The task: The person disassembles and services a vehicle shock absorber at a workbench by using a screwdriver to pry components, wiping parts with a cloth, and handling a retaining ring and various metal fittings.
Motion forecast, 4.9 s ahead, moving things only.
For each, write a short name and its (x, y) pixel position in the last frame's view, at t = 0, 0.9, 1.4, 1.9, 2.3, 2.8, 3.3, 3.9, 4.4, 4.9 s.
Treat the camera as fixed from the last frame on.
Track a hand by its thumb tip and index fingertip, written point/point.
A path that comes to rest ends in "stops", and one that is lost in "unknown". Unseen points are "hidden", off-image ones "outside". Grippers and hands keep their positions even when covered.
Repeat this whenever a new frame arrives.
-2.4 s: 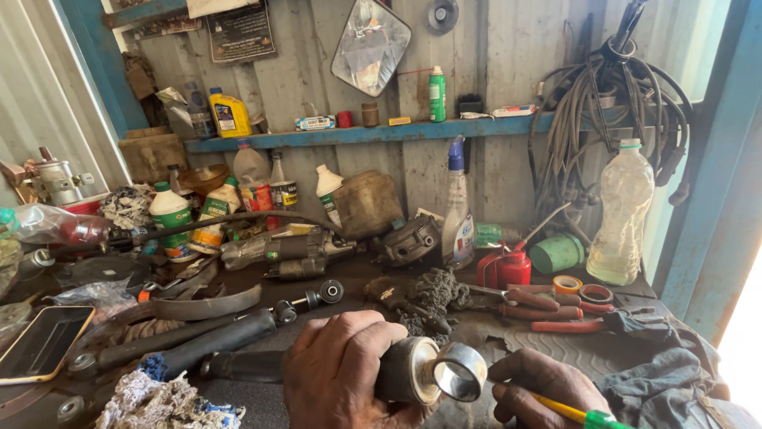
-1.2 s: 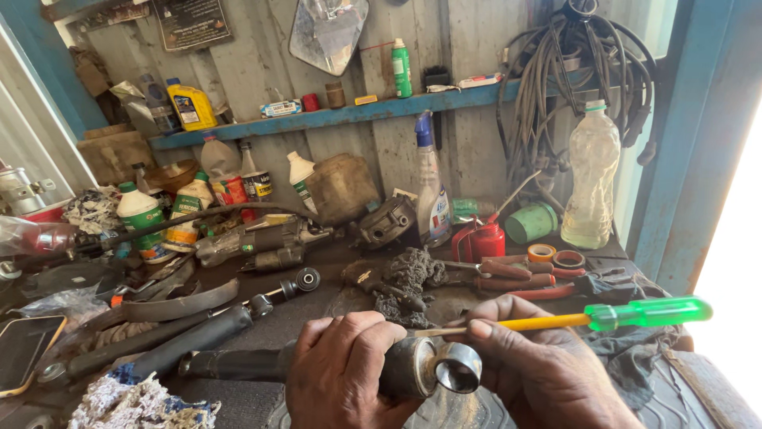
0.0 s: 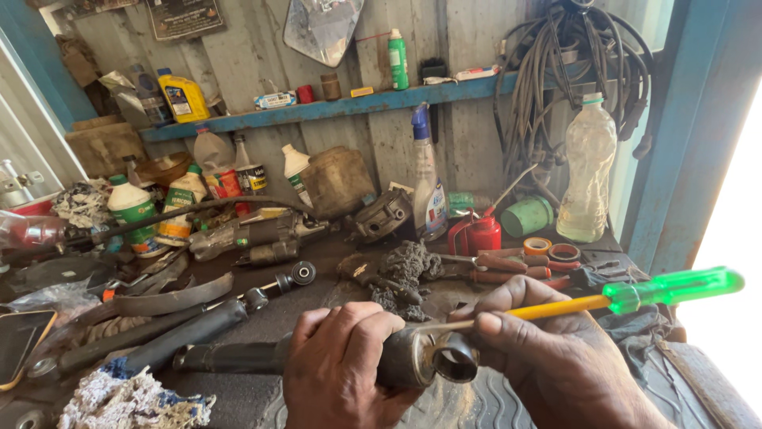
black shock absorber with open ring eyelet: (327, 359) (327, 358) (317, 352) (318, 362) (316, 344) (310, 357) (293, 351) (289, 354) (287, 368) (322, 395)
green-handled screwdriver with yellow shaft: (589, 303) (621, 340) (607, 407) (572, 356) (565, 357) (583, 363) (541, 324) (500, 286) (480, 323) (480, 323)
dark grey wiping cloth: (631, 328) (631, 328) (631, 328) (631, 328) (631, 328) (631, 328) (631, 328) (631, 328) (573, 308) (612, 334)
left hand: (437, 373)/(393, 317) (427, 365)/(393, 314) (407, 348)/(376, 311) (443, 396)/(421, 336) (428, 359)/(407, 302) (426, 359)/(406, 311) (397, 340)/(377, 301) (398, 345)/(372, 319) (418, 356)/(387, 337) (449, 377)/(427, 383)
right hand: (491, 320)/(490, 311) (474, 345)/(475, 324) (465, 376)/(462, 335) (494, 320)/(478, 298) (490, 318)/(481, 293) (495, 316)/(476, 287) outside (511, 324)/(542, 345) (559, 315)/(565, 308) (606, 361)/(608, 346)

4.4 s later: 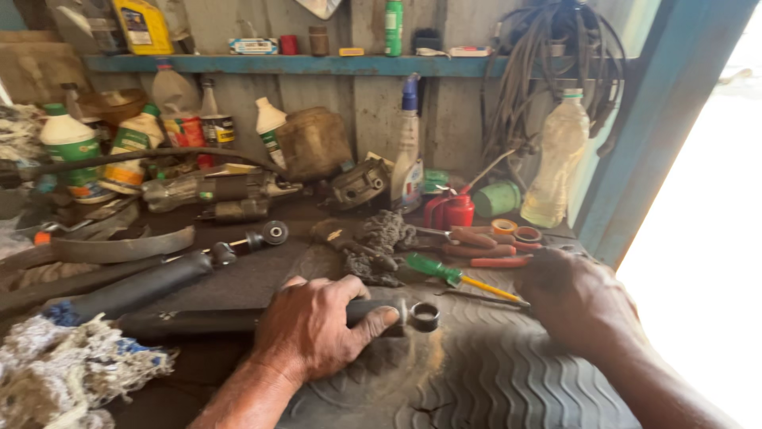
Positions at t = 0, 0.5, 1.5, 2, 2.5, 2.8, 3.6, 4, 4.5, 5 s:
black shock absorber with open ring eyelet: (262, 322) (304, 345) (297, 333) (289, 333) stops
dark grey wiping cloth: (557, 265) (575, 291) (508, 369) (434, 383) (434, 375) (428, 375) (412, 376) (417, 370) (419, 359) (401, 359)
left hand: (395, 314)/(363, 297) (428, 330)/(404, 337) (409, 304)/(386, 318) (402, 302)/(386, 316) (400, 299)/(385, 318) (399, 300)/(385, 316) (397, 299)/(387, 312) (396, 298)/(385, 315) (399, 299)/(386, 316) (395, 294)/(382, 311)
right hand: (522, 283)/(526, 279) (555, 326)/(556, 315) (454, 355)/(445, 326) (445, 353)/(440, 336) (452, 328)/(453, 331) (444, 317)/(454, 292) (445, 349)/(449, 324) (448, 338)/(458, 338) (448, 325)/(451, 328) (443, 347)/(441, 324)

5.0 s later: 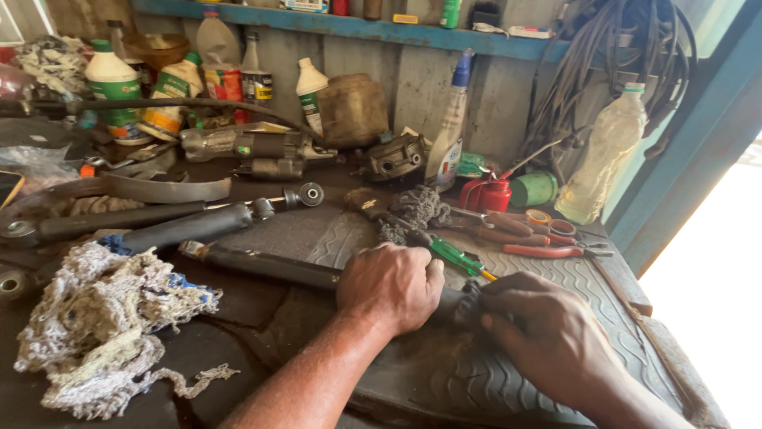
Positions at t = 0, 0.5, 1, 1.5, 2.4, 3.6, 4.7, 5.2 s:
black shock absorber with open ring eyelet: (331, 280) (330, 280) (333, 281) (331, 281) (332, 275) (321, 275) stops
dark grey wiping cloth: (479, 316) (483, 334) (519, 296) (489, 342) (510, 324) (559, 320) (550, 323) (550, 323)
left hand: (439, 262)/(422, 277) (442, 262)/(424, 275) (444, 272)/(422, 278) (440, 271)/(418, 279) (451, 327)/(427, 281) (431, 308)/(419, 269) (429, 315)/(414, 277) (425, 309)/(415, 272)
right hand: (482, 319)/(481, 297) (484, 303)/(486, 301) (524, 267)/(510, 267) (486, 329)/(492, 300) (514, 281)/(507, 281) (438, 327)/(458, 276) (430, 284)/(442, 226) (391, 313)/(430, 230)

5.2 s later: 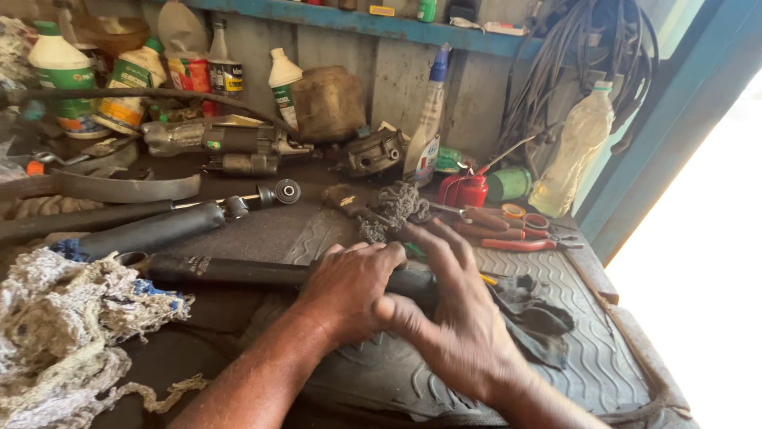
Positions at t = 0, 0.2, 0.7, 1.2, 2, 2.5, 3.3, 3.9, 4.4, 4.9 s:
dark grey wiping cloth: (532, 319) (532, 319) (532, 319) (532, 319) (532, 319) (532, 319) (532, 319) (532, 319) (532, 319) (496, 313)
left hand: (407, 303)/(395, 267) (406, 299)/(395, 271) (410, 321)/(403, 268) (411, 319)/(395, 278) (420, 314)/(405, 277) (411, 318)/(404, 280) (423, 306)/(416, 269) (424, 307)/(423, 261) (424, 302)/(418, 282) (438, 319)/(423, 269)
right hand: (374, 310)/(411, 225) (371, 283)/(407, 212) (349, 322)/(396, 235) (353, 316)/(392, 242) (356, 306)/(388, 243) (367, 296)/(400, 235) (385, 279)/(413, 231) (378, 291)/(409, 234) (385, 269)/(404, 224) (494, 316)/(508, 301)

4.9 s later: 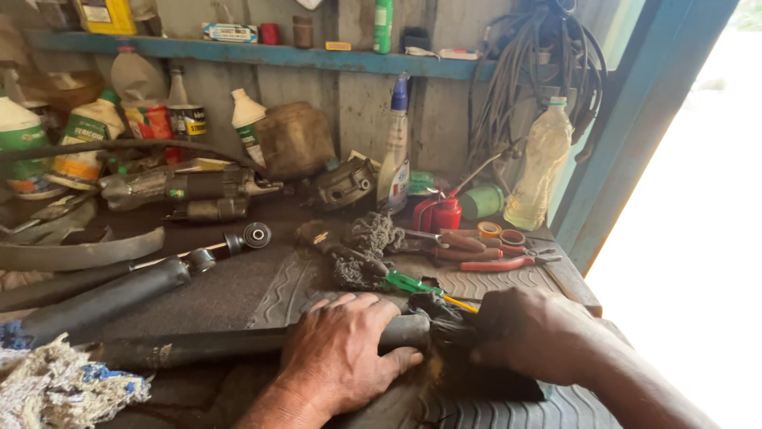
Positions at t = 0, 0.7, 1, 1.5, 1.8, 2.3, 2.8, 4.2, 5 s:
dark grey wiping cloth: (479, 346) (493, 309) (483, 313) (515, 263) (520, 267) (445, 317) (447, 313) (440, 325) (445, 325)
right hand: (478, 346)/(491, 327) (507, 271)/(503, 238) (514, 304)/(517, 300) (546, 245)/(541, 240) (512, 254)/(502, 246) (431, 299)/(438, 293) (432, 316)/(435, 298) (429, 322)/(437, 296) (435, 316)/(438, 321)

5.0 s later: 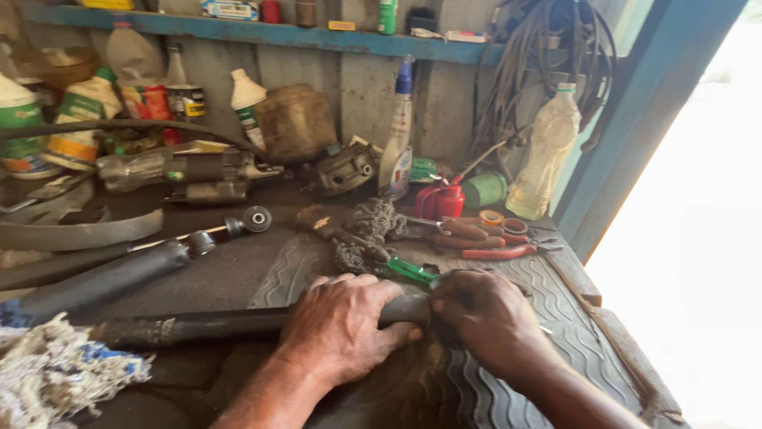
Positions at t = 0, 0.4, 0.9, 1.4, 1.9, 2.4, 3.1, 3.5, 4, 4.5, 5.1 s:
black shock absorber with open ring eyelet: (274, 322) (279, 322) (279, 316) (279, 320) (274, 324) (284, 327) (272, 318) (274, 313) (265, 328) (268, 322) (263, 308)
dark grey wiping cloth: (445, 312) (448, 302) (468, 297) (495, 287) (444, 304) (437, 296) (468, 283) (475, 280) stops
left hand: (418, 337)/(410, 289) (417, 337)/(402, 285) (413, 316)/(383, 291) (397, 340)/(386, 292) (394, 341)/(384, 292) (397, 349)/(400, 291) (394, 334)/(383, 280) (394, 325)/(389, 273) (374, 310)/(380, 274) (384, 318)/(384, 271) (392, 319)/(369, 293)
right hand: (435, 304)/(438, 308) (441, 310)/(438, 302) (480, 272)/(470, 268) (510, 243)/(501, 246) (457, 320)/(439, 301) (439, 304)/(433, 307) (398, 341)/(415, 256) (385, 336)/(432, 264) (386, 320)/(421, 261) (389, 308)/(412, 252) (392, 326)/(418, 272)

